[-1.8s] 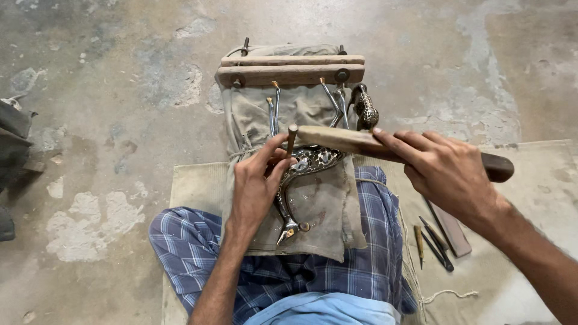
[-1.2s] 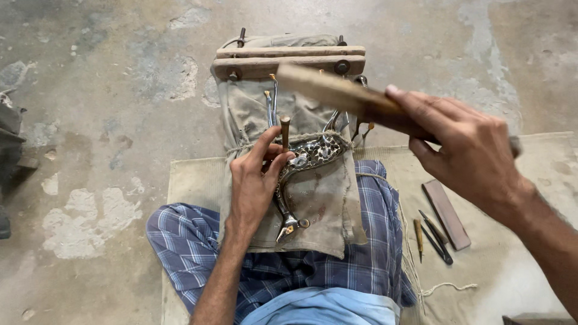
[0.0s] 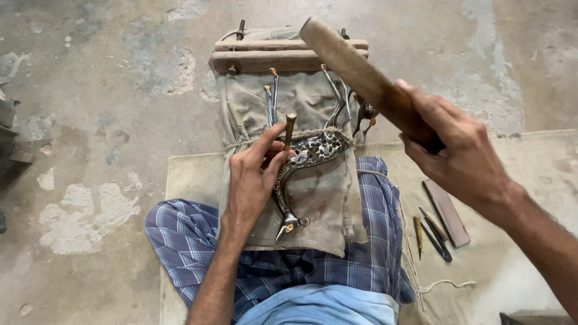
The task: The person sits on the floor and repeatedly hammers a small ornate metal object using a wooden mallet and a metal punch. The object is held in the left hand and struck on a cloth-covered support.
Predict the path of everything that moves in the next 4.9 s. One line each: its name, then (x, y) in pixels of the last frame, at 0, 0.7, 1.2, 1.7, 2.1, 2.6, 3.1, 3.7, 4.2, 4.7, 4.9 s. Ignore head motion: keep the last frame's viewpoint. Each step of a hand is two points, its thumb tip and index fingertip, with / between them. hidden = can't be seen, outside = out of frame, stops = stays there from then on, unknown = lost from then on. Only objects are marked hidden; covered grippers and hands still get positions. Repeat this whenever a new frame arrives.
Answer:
wooden stick mallet: (390, 99) (396, 101) (393, 117) (398, 128) (403, 117) (403, 99) (397, 96) (408, 98) (371, 118) (393, 133) (398, 135)
right hand: (407, 141)/(407, 86) (411, 142)/(415, 89) (415, 153)/(403, 104) (413, 150)/(393, 116) (414, 133)/(389, 100) (411, 116)/(372, 85) (414, 115)/(386, 77) (406, 138)/(414, 88) (386, 156)/(395, 115) (410, 142)/(396, 117) (413, 145)/(399, 119)

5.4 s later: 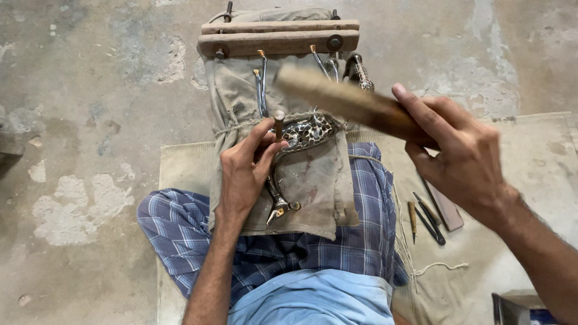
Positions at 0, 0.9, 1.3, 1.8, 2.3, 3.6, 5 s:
wooden stick mallet: (384, 114) (386, 113) (404, 129) (440, 95) (375, 129) (376, 156) (389, 164)
metal punch: (279, 128) (281, 126) (275, 124) (255, 122) (290, 146) (290, 145) (292, 152)
left hand: (279, 143)/(273, 117) (278, 144)/(276, 114) (277, 142)/(272, 113) (260, 144)/(250, 112) (276, 162)/(291, 138) (275, 163)/(290, 140) (274, 167)/(295, 149)
right hand: (408, 132)/(399, 99) (410, 137)/(401, 100) (413, 134)/(394, 107) (396, 157)/(405, 128) (375, 168)/(390, 126) (388, 178)/(391, 142) (388, 180)/(396, 152)

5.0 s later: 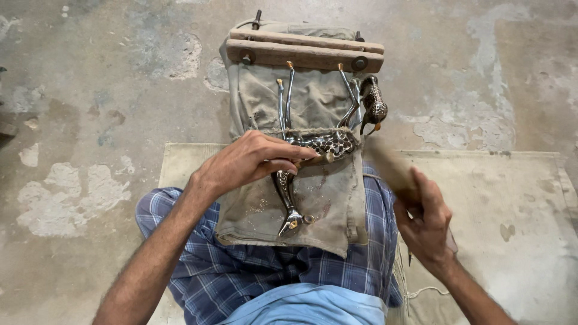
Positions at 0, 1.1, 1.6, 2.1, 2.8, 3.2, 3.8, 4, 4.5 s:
wooden stick mallet: (402, 181) (393, 179) (392, 182) (402, 178) (408, 175) (416, 180) (398, 188) (391, 192) (399, 193)
left hand: (295, 173)/(318, 157) (302, 171)/(320, 148) (301, 173)/(321, 152) (298, 167)/(318, 145) (300, 167)/(316, 146) (301, 169)/(317, 147) (300, 169)/(318, 153) (301, 171)/(319, 155) (299, 172)/(322, 156)
right hand: (398, 196)/(411, 170) (400, 199)/(399, 160) (399, 201)/(407, 173) (396, 207)/(415, 167) (384, 203)/(409, 173) (393, 206)/(414, 182) (390, 212)/(409, 188) (389, 213)/(407, 192) (387, 216)/(407, 197)

